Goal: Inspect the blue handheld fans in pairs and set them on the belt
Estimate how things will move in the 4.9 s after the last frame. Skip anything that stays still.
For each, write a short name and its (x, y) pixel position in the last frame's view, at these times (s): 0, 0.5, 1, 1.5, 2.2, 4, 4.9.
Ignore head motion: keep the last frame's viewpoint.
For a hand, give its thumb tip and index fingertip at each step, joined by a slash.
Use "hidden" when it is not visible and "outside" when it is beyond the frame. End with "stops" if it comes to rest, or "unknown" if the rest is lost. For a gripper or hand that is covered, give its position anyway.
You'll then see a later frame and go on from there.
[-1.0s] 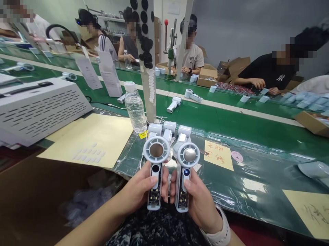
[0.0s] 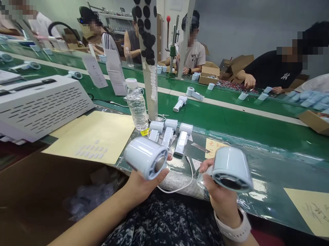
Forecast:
light blue handheld fan: (148, 161) (172, 170) (171, 169) (170, 177) (173, 173) (117, 162) (102, 162)
light blue handheld fan: (228, 172) (193, 175) (198, 176) (202, 185) (200, 176) (279, 197) (268, 165)
left hand: (168, 168)/(168, 161) (169, 162)/(171, 155) (173, 172)/(176, 158) (167, 167)/(179, 175) (171, 169)/(175, 155) (139, 176)/(148, 161) (142, 166)/(145, 152)
right hand: (197, 172)/(201, 165) (205, 165)/(188, 162) (210, 169)/(194, 175) (212, 167)/(189, 182) (208, 159)/(196, 153) (246, 186)/(236, 176) (229, 162)/(233, 154)

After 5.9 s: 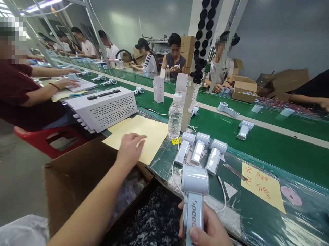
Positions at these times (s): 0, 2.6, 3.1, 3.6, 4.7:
light blue handheld fan: (194, 204) hidden hidden (193, 197) (178, 184)
clear bubble wrap bag: hidden (116, 154) (165, 157) (167, 154) (155, 165)
left hand: (149, 144)/(152, 144) (113, 148)/(119, 130) (164, 184)/(169, 172) (166, 170)/(172, 174) (171, 160)/(172, 158)

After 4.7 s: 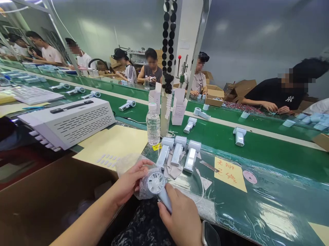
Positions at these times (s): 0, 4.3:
left hand: (150, 167)/(152, 165) (140, 166)/(148, 169)
right hand: (161, 204)/(162, 188) (165, 182)/(164, 161)

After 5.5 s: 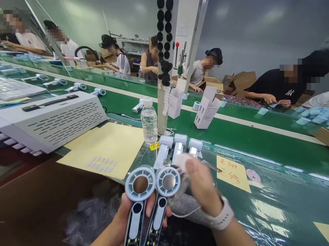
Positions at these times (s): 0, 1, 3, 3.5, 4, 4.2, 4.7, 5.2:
light blue handheld fan: (137, 205) (142, 188) hidden hidden hidden (168, 200) (168, 196) (161, 193)
light blue handheld fan: (162, 202) (161, 173) (208, 189) (198, 182) (217, 198) (215, 203) (203, 200) (204, 204)
pale wiping cloth: (181, 164) (211, 161) stops
white charging cable: (186, 215) (194, 224) (183, 215) stops
left hand: (128, 192)/(150, 217) (120, 185)/(150, 181) unknown
right hand: (189, 158)/(178, 159) (197, 194)/(199, 199) (193, 211)/(192, 181) (215, 189)/(210, 177) (215, 209)/(204, 193) (215, 220)/(203, 202) (201, 216)/(193, 188) (204, 211)/(193, 196)

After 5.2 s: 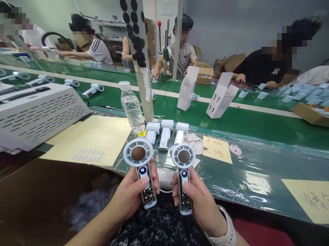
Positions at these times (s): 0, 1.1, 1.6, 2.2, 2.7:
light blue handheld fan: (142, 171) (152, 176) (157, 179) (158, 181) (161, 181)
left hand: (151, 176)/(155, 162) (156, 172)/(157, 163) (156, 184)/(162, 169) (157, 175)/(167, 174) (156, 183)/(162, 164)
right hand: (183, 181)/(175, 172) (192, 165)/(178, 170) (190, 168)/(177, 170) (195, 166)/(183, 173) (193, 163)/(186, 158)

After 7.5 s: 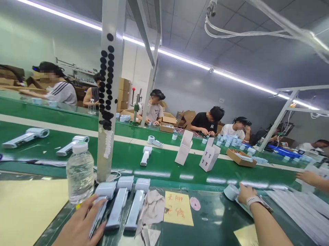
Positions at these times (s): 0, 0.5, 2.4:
light blue handheld fan: (191, 240) (234, 208) (234, 208)
light blue handheld fan: (215, 210) (239, 193) (239, 193)
light blue handheld fan: (100, 205) (97, 208) outside
light blue handheld fan: (146, 156) (147, 157) outside
left hand: (100, 218)/(106, 202) (93, 228)/(103, 209) outside

